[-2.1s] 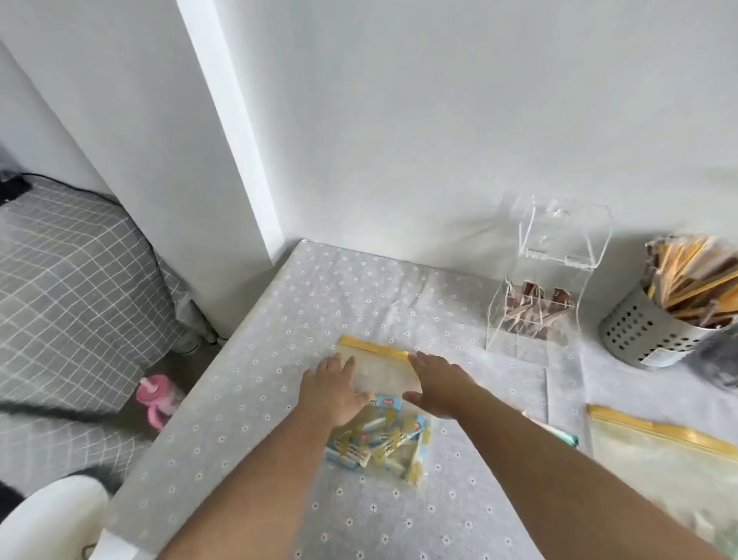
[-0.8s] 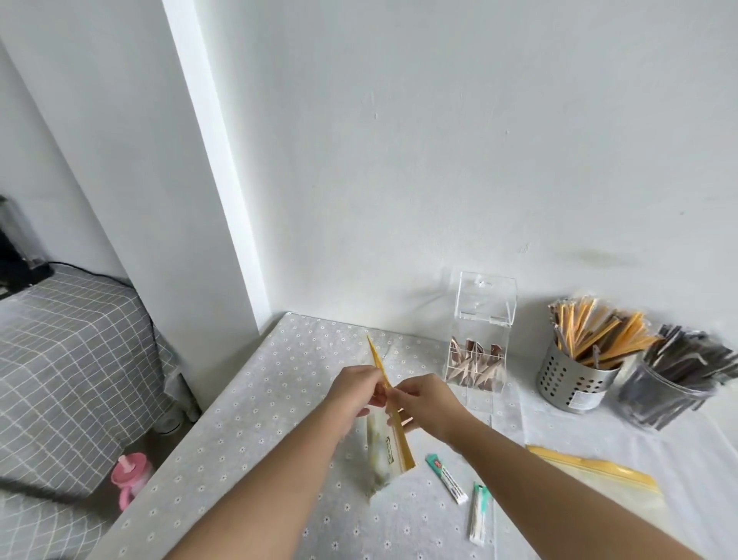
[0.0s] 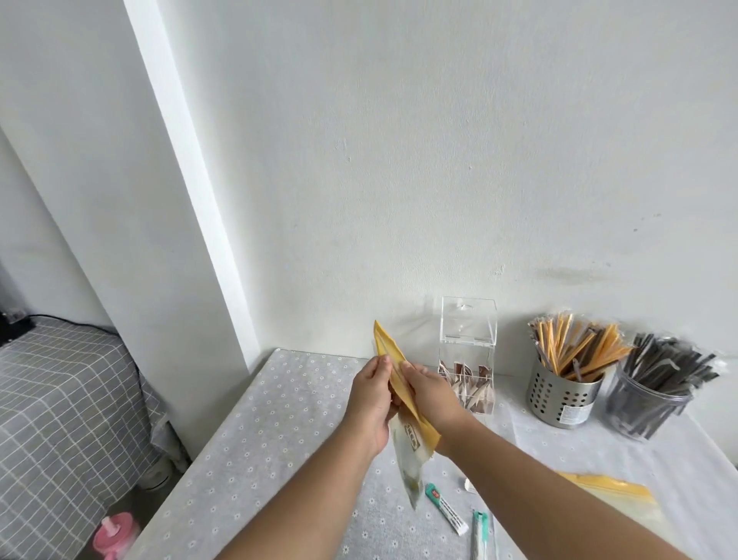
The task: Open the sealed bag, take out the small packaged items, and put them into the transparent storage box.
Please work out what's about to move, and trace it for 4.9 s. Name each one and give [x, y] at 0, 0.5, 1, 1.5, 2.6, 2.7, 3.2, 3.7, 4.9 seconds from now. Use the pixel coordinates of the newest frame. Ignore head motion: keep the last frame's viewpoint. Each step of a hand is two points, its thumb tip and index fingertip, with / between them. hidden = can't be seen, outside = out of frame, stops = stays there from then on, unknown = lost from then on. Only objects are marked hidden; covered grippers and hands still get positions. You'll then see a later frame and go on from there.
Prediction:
yellow-zip plastic bag (blue sachets): [406, 421] [403, 408] [389, 418] [380, 423] [368, 453] [371, 452] [377, 451] [374, 449] [379, 472]
left hand: [388, 359]/[402, 370] [394, 352]/[409, 367] [334, 380]/[329, 396] [354, 391]/[347, 394] [372, 405]/[367, 407] [372, 406]/[367, 409] [370, 405]/[364, 409] [367, 404]/[362, 407] [373, 424]/[371, 426]
right hand: [403, 366]/[392, 388] [405, 350]/[390, 372] [440, 374]/[444, 395] [416, 411]/[428, 425] [378, 465]/[367, 458] [377, 462]/[369, 459] [384, 447]/[376, 453] [377, 441]/[369, 439] [381, 490]/[379, 474]

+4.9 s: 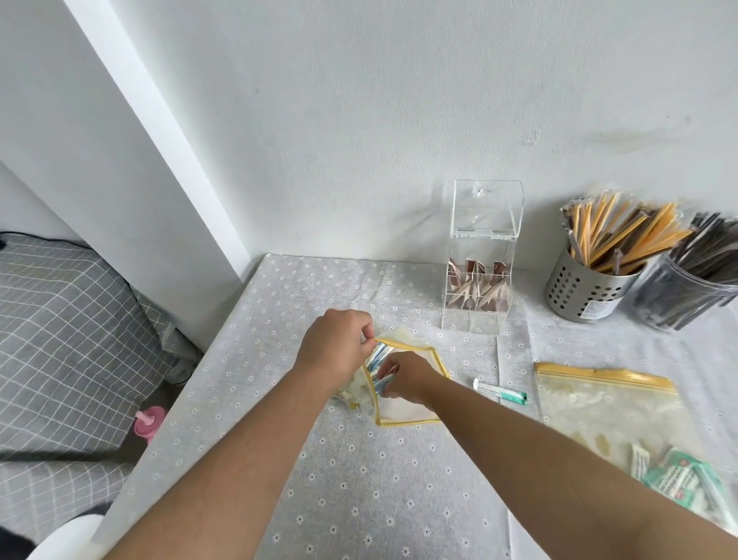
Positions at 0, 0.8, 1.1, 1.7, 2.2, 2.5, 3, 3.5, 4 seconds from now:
yellow-zip plastic bag (blue sachets): [381, 387] [393, 343] [394, 343] [391, 344] [374, 359] [374, 369] stops
bunch of blue-and-white sachets: [382, 379] [458, 288] [475, 249] [460, 308] stops
left hand: [372, 337]/[370, 339] [369, 296]/[375, 296] [369, 294]/[376, 299] [374, 296]/[375, 299] [366, 309]/[365, 315] [360, 328]/[358, 332] [358, 332]/[356, 336] stops
right hand: [386, 396]/[383, 382] [466, 288]/[460, 285] [484, 239]/[472, 242] [470, 257]/[460, 250] [385, 369]/[372, 348] [399, 384]/[367, 365] [380, 365]/[376, 370] [396, 365]/[384, 363] [382, 373]/[378, 364]

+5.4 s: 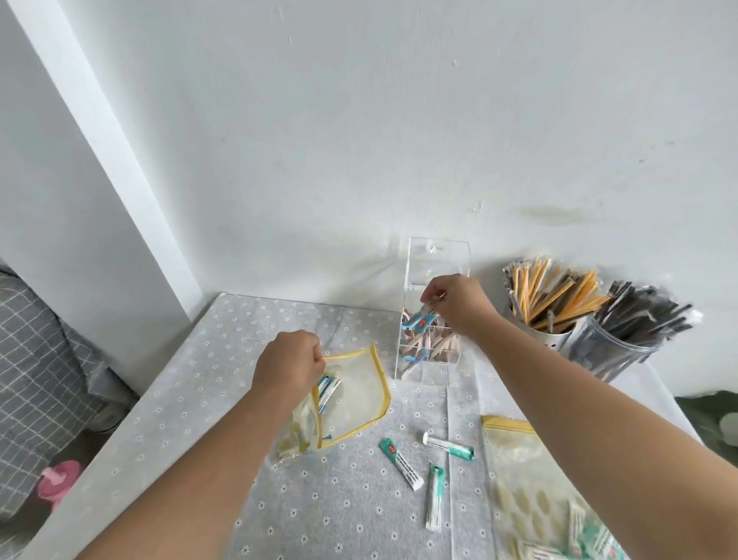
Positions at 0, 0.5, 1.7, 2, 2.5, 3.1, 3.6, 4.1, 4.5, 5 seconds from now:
yellow-zip plastic bag (blue sachets): [334, 404] [337, 401] [326, 420] [324, 420] [323, 414] [339, 407] [341, 407] [341, 408] [339, 408] [331, 420]
bunch of blue-and-white sachets: [422, 320] [412, 336] [400, 346] [400, 346] [400, 346] hidden hidden hidden hidden hidden
bunch of blue-and-white sachets: hidden hidden hidden [320, 405] [328, 404] [434, 322] [411, 337] [413, 353] stops
left hand: [316, 358]/[318, 364] [321, 356]/[320, 360] [327, 370]/[322, 371] [324, 370]/[318, 372] [326, 366]/[319, 369] [328, 362]/[326, 368] [330, 361]/[328, 366] [334, 362]/[327, 367] [328, 362]/[325, 366] [336, 372]/[326, 375]
right hand: [441, 299]/[424, 301] [426, 322]/[407, 321] [343, 403]/[334, 405] [320, 414]/[316, 406] [321, 415]/[325, 414] [443, 315]/[443, 316] [413, 335]/[409, 330] [411, 333]/[405, 335] [380, 339]/[366, 340] [326, 437]/[316, 427]

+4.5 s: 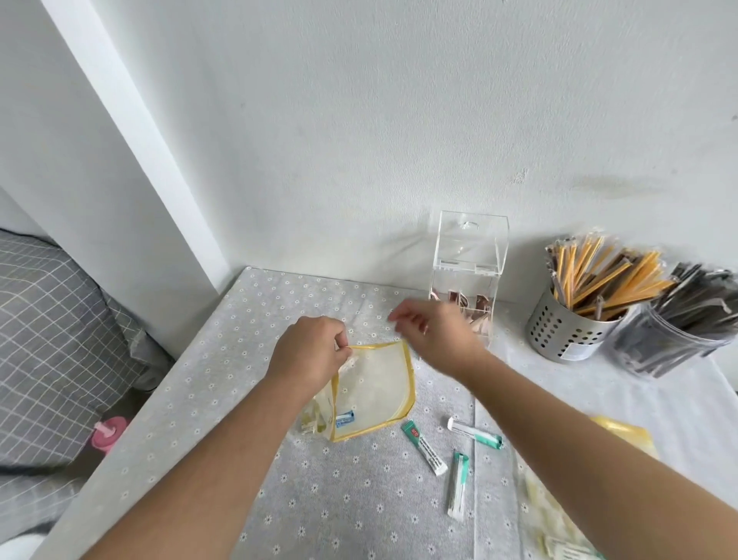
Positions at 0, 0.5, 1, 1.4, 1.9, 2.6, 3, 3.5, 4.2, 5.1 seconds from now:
yellow-zip plastic bag (blue sachets): [360, 393] [351, 405] [341, 412] [346, 414] [342, 397] [362, 389] [365, 386] [368, 391] [365, 391] [360, 391]
bunch of blue-and-white sachets: [344, 419] hidden hidden hidden [356, 399] [450, 307] [443, 315] [442, 323] [444, 333] [444, 333]
left hand: [350, 344]/[346, 349] [358, 356]/[347, 358] [347, 359]/[338, 363] [350, 360]/[341, 362] [351, 346]/[344, 349] [360, 343]/[354, 346] [359, 342]/[355, 345] [361, 346]/[355, 350] [356, 347]/[351, 351] [352, 346]/[346, 351]
right hand: [405, 322]/[390, 323] [347, 417]/[338, 406] [344, 413]/[345, 403] [340, 407]/[339, 420] [373, 384]/[365, 385] [474, 288]/[465, 290] [457, 303]/[454, 306] [456, 311]/[452, 318] [458, 309]/[454, 312] [449, 316]/[439, 325]

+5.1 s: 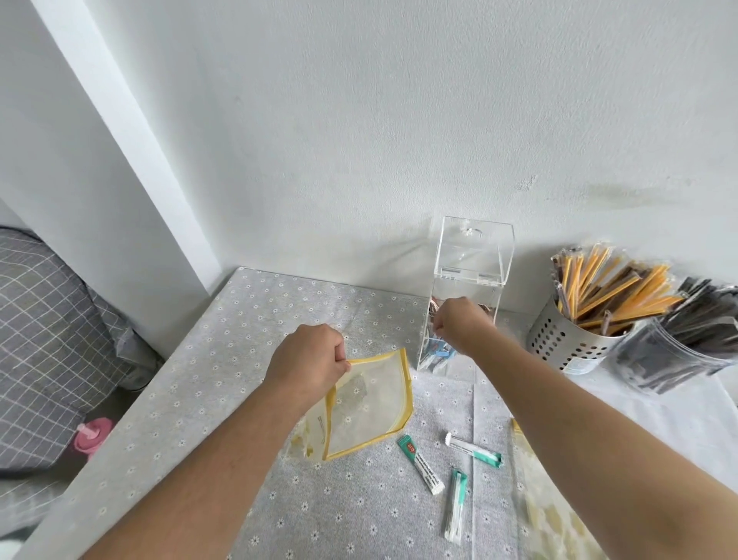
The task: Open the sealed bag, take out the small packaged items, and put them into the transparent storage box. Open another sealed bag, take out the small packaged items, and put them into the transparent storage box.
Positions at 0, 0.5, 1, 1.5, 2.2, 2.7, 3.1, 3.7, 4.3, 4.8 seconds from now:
yellow-zip plastic bag (blue sachets): [355, 409] [357, 396] [340, 382] [325, 384] [322, 381] [321, 384] [317, 379] [302, 385] stops
yellow-zip plastic bag (green sachets): [553, 506] [553, 506] [553, 506] [553, 506] [553, 506] [553, 506] [553, 506] [553, 506] outside [674, 546]
left hand: [347, 359]/[342, 365] [350, 351]/[343, 352] [284, 305]/[313, 320] [284, 373]/[288, 383] [307, 386]/[300, 360] [303, 384]/[292, 355] [335, 384]/[327, 349] [543, 460]/[524, 401] [566, 445]/[574, 441] [467, 327]/[471, 338]
right hand: [449, 326]/[439, 335] [429, 344]/[401, 315] [383, 381]/[381, 383] [365, 373]/[364, 386] [334, 382]/[329, 350] [317, 387]/[341, 350] [365, 397]/[371, 362] [563, 499]/[583, 420] [607, 461]/[609, 446] [548, 354]/[531, 374]

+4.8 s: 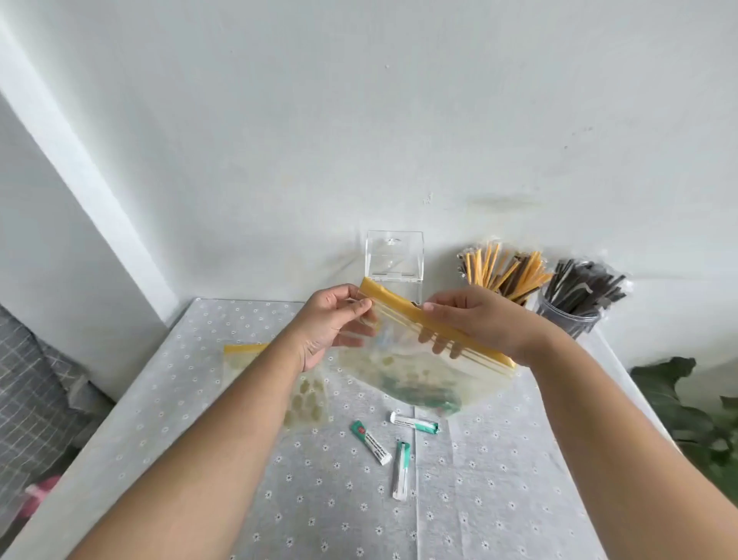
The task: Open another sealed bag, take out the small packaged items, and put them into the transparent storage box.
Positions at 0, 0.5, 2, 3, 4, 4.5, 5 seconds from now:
yellow-zip plastic bag (green sachets): [421, 356] [265, 388] [282, 378] [283, 379] [294, 399] [300, 403] [304, 401]
left hand: [372, 303]/[372, 308] [236, 323]/[230, 322] [257, 340]/[284, 341] [201, 354]/[204, 358] [276, 351]/[271, 358] [283, 354]/[279, 361] [287, 350]/[284, 357]
right hand: [423, 309]/[417, 328] [291, 357]/[286, 364] [280, 339]/[255, 349] [344, 332]/[354, 352] [286, 424]/[303, 413] [297, 420]/[306, 413] [311, 396]/[307, 399]

